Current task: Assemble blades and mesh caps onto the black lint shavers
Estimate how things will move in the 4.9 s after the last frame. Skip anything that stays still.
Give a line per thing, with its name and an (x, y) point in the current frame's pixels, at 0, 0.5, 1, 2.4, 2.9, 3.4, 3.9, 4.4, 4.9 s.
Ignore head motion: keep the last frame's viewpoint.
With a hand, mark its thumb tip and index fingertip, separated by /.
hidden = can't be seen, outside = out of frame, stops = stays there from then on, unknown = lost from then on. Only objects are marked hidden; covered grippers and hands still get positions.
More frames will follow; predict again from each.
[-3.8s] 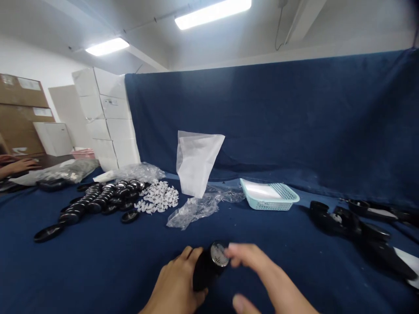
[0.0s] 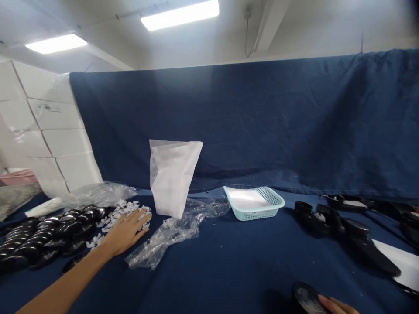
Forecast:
black lint shaver: hidden hidden (310, 306) hidden (301, 302) (311, 283) (296, 282) (294, 265) (308, 279)
crumpled clear plastic bag: (172, 233) (172, 233) (172, 233) (184, 230) stops
left hand: (146, 227)/(151, 215) (136, 223)/(138, 212) (135, 216)/(134, 208) (224, 262)/(227, 256) (239, 295)/(239, 306) (302, 301)/(300, 288) (287, 283)/(274, 248) (283, 265)/(270, 244) (299, 292)/(287, 262)

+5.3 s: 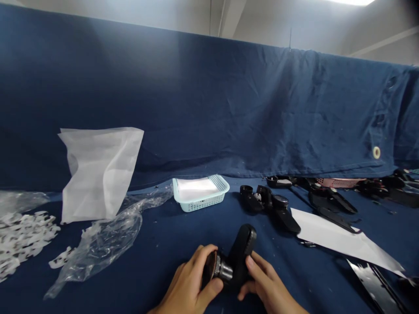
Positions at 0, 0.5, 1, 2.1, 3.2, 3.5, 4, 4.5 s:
black lint shaver: (234, 262) (230, 268) (226, 266) (226, 261) (231, 268) (230, 269) stops
translucent white bag: (100, 173) (100, 173) (100, 173) (100, 173) (100, 173) (100, 173) (140, 182) (104, 175)
left hand: (218, 282)/(217, 249) (205, 280)/(217, 251) (220, 281)/(217, 242) (215, 271)/(215, 238) (219, 283)/(221, 245) (218, 283)/(220, 244) (183, 215)/(186, 196) (146, 185)/(142, 184)
right hand: (247, 258)/(234, 253) (240, 300)/(235, 256) (248, 287)/(234, 259) outside/(229, 250) (237, 274)/(229, 248) stops

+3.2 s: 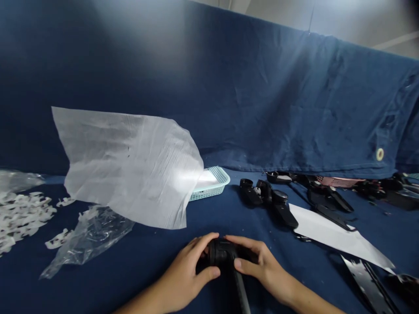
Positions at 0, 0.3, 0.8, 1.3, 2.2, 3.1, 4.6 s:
translucent white bag: (131, 166) (131, 166) (139, 167) (104, 159) (119, 171) stops
left hand: (217, 271)/(220, 236) (215, 271)/(219, 235) (183, 205)/(186, 186) (145, 172)/(141, 171) (211, 268)/(211, 240) stops
right hand: (235, 264)/(228, 239) (235, 262)/(227, 239) (234, 264)/(228, 241) (234, 262)/(228, 240) (244, 289)/(229, 244) outside/(233, 260) outside/(231, 272)

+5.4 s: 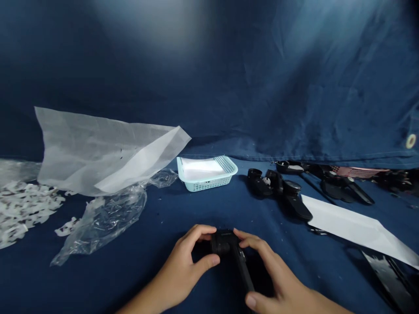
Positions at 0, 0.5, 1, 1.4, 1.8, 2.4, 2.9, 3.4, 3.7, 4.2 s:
right hand: (245, 302)/(238, 247) (246, 288)/(238, 246) (244, 288)/(238, 250) (248, 286)/(244, 266) (248, 283)/(243, 263) (246, 285)/(240, 260) (243, 286)/(237, 242) (244, 288)/(236, 243) (243, 288)/(235, 245) (243, 289)/(235, 247)

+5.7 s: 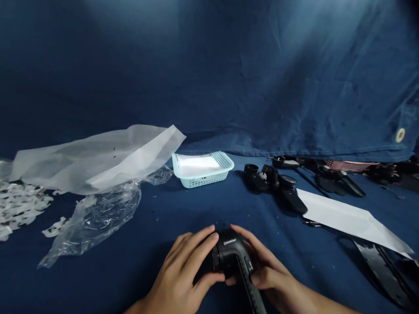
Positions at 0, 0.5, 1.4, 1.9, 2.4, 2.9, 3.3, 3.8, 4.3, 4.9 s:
black lint shaver: (234, 256) (238, 261) (239, 262) (236, 258) (235, 259) (236, 259) (235, 254) (236, 257) (237, 258) (239, 264)
left hand: (214, 268)/(217, 238) (213, 275)/(220, 248) (213, 279)/(220, 251) (214, 270)/(218, 242) (215, 269)/(218, 242) (216, 269)/(219, 242) (216, 270)/(219, 240) (216, 271)/(220, 242) (215, 273)/(220, 245) (212, 272)/(221, 246)
right hand: (256, 283)/(234, 231) (261, 296)/(238, 235) (260, 295)/(239, 237) (255, 309)/(243, 237) (242, 310)/(245, 266) (243, 308)/(246, 268) (246, 297)/(245, 255) (255, 284)/(236, 239) (258, 292)/(237, 243) (263, 293)/(244, 250)

